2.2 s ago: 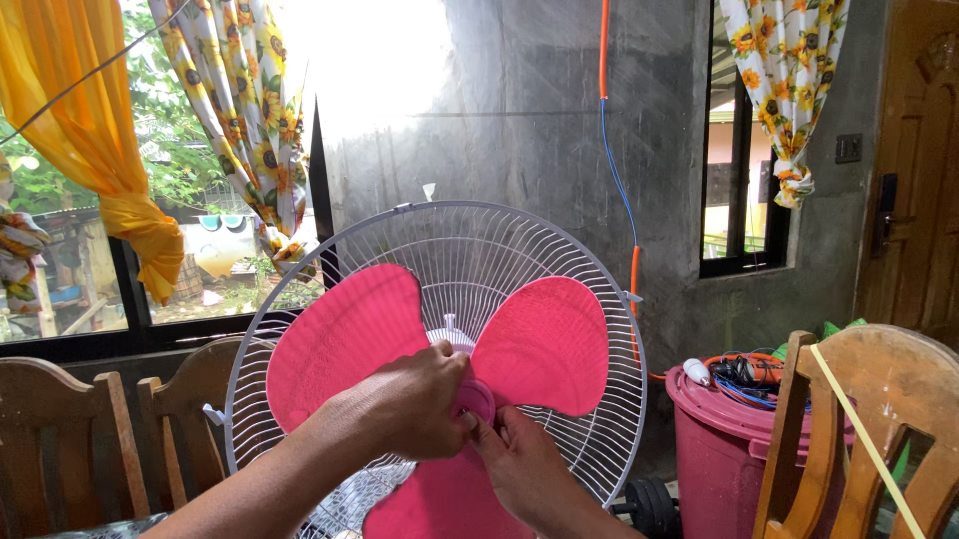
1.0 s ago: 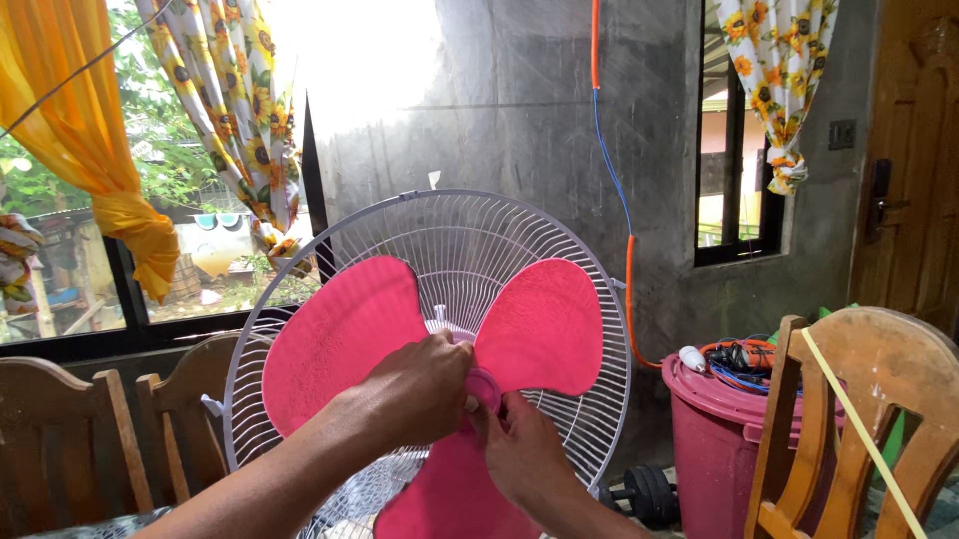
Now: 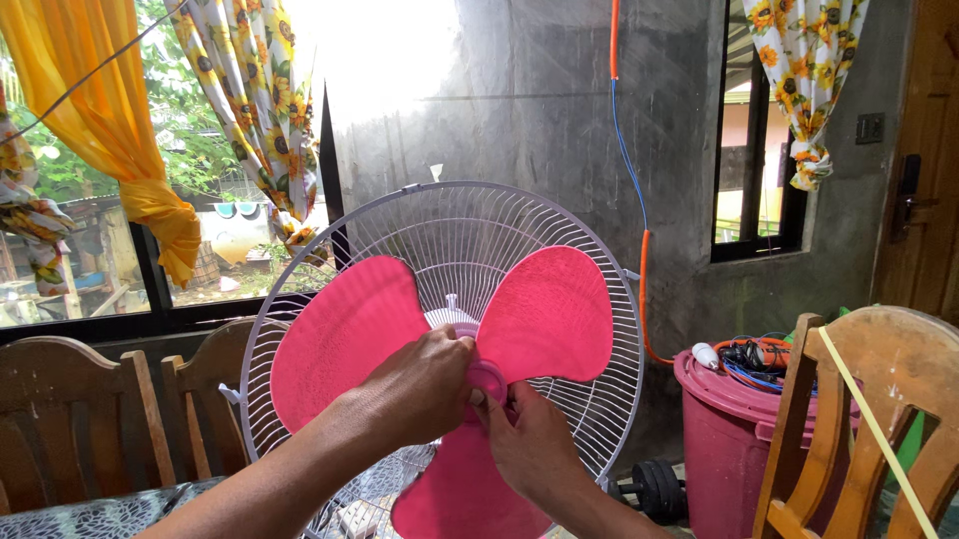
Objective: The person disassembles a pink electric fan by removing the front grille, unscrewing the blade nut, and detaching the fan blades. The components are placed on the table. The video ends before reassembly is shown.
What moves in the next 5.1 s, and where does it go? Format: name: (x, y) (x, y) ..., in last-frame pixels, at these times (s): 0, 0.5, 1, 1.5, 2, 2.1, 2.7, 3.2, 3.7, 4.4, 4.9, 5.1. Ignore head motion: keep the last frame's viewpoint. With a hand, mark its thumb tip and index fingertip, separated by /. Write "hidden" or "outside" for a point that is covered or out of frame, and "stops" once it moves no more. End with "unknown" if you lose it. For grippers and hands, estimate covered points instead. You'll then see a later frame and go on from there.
pink three-blade fan propeller: (479, 385) (478, 383) (479, 386) (478, 399) (474, 416) (473, 417) (471, 445) outside outside outside outside outside
left hand: (473, 402)/(457, 378) (468, 396)/(452, 379) (471, 396)/(458, 392) (466, 408)/(450, 407) (458, 428)/(440, 428) (458, 431)/(438, 427) (451, 463)/(434, 451) outside/(478, 493) outside/(467, 537) outside outside outside
right hand: (475, 391)/(487, 409) (473, 392)/(490, 415) (478, 397)/(491, 413) (470, 410)/(495, 435) (463, 431)/(485, 457) (462, 432)/(486, 459) (467, 467)/(499, 498) outside outside outside outside outside

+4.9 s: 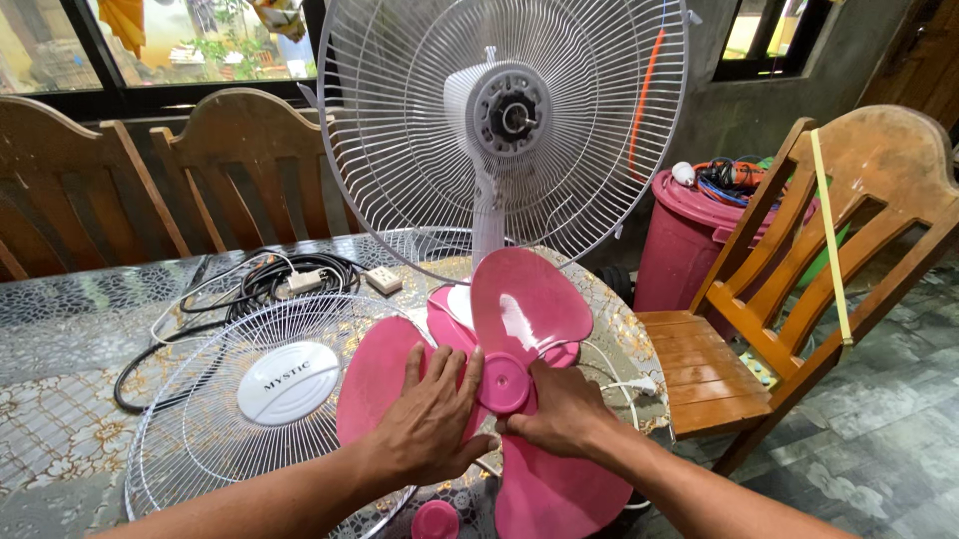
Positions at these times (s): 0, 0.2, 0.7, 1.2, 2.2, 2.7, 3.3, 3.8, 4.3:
pink three-blade fan propeller: (502, 385) (498, 403) (504, 420) (520, 410) (472, 390) (386, 362) (362, 359) (331, 357) (331, 357)
white wire front fan grille: (288, 392) (288, 392) (288, 392) (288, 392) (288, 392) (292, 419) (299, 411) (304, 411) (307, 415)
left hand: (493, 445)/(469, 349) (487, 469)/(466, 370) (487, 485)/(473, 383) (373, 422)/(329, 357) (260, 423)/(143, 446) (239, 412)/(123, 470) (222, 407)/(145, 479) (220, 417)/(168, 480) (230, 433)/(125, 453)
right hand: (500, 429)/(524, 388) (497, 442)/(511, 403) (497, 465)/(517, 431) (515, 446)/(545, 417) (456, 422)/(498, 408) (381, 372)/(407, 360) (358, 351)/(387, 363) (405, 337)/(430, 363) (384, 348)/(431, 360)

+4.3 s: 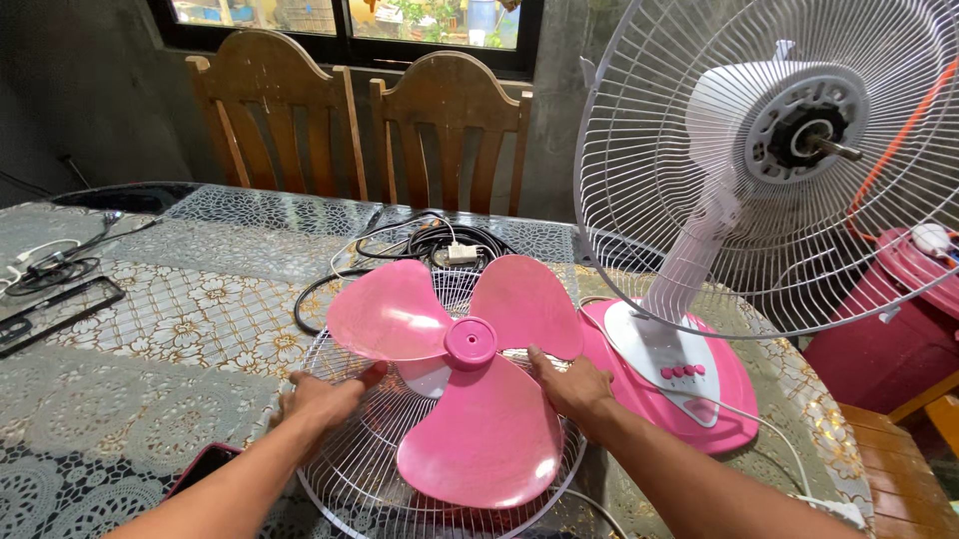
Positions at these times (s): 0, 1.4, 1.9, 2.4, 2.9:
pink three-blade fan propeller: (470, 341) (473, 335) (473, 336) (471, 339) (517, 353)
white wire front fan grille: (441, 394) (440, 402) (443, 398) (445, 404) (494, 428)
left hand: (368, 386)/(282, 373) (341, 324)/(293, 350) (339, 302)/(307, 352) (345, 322)/(317, 364) (379, 327)/(333, 355)
right hand: (530, 350)/(568, 375) (578, 330)/(566, 352) (562, 354)/(585, 347) (567, 355)/(586, 343) (629, 380)/(639, 368)

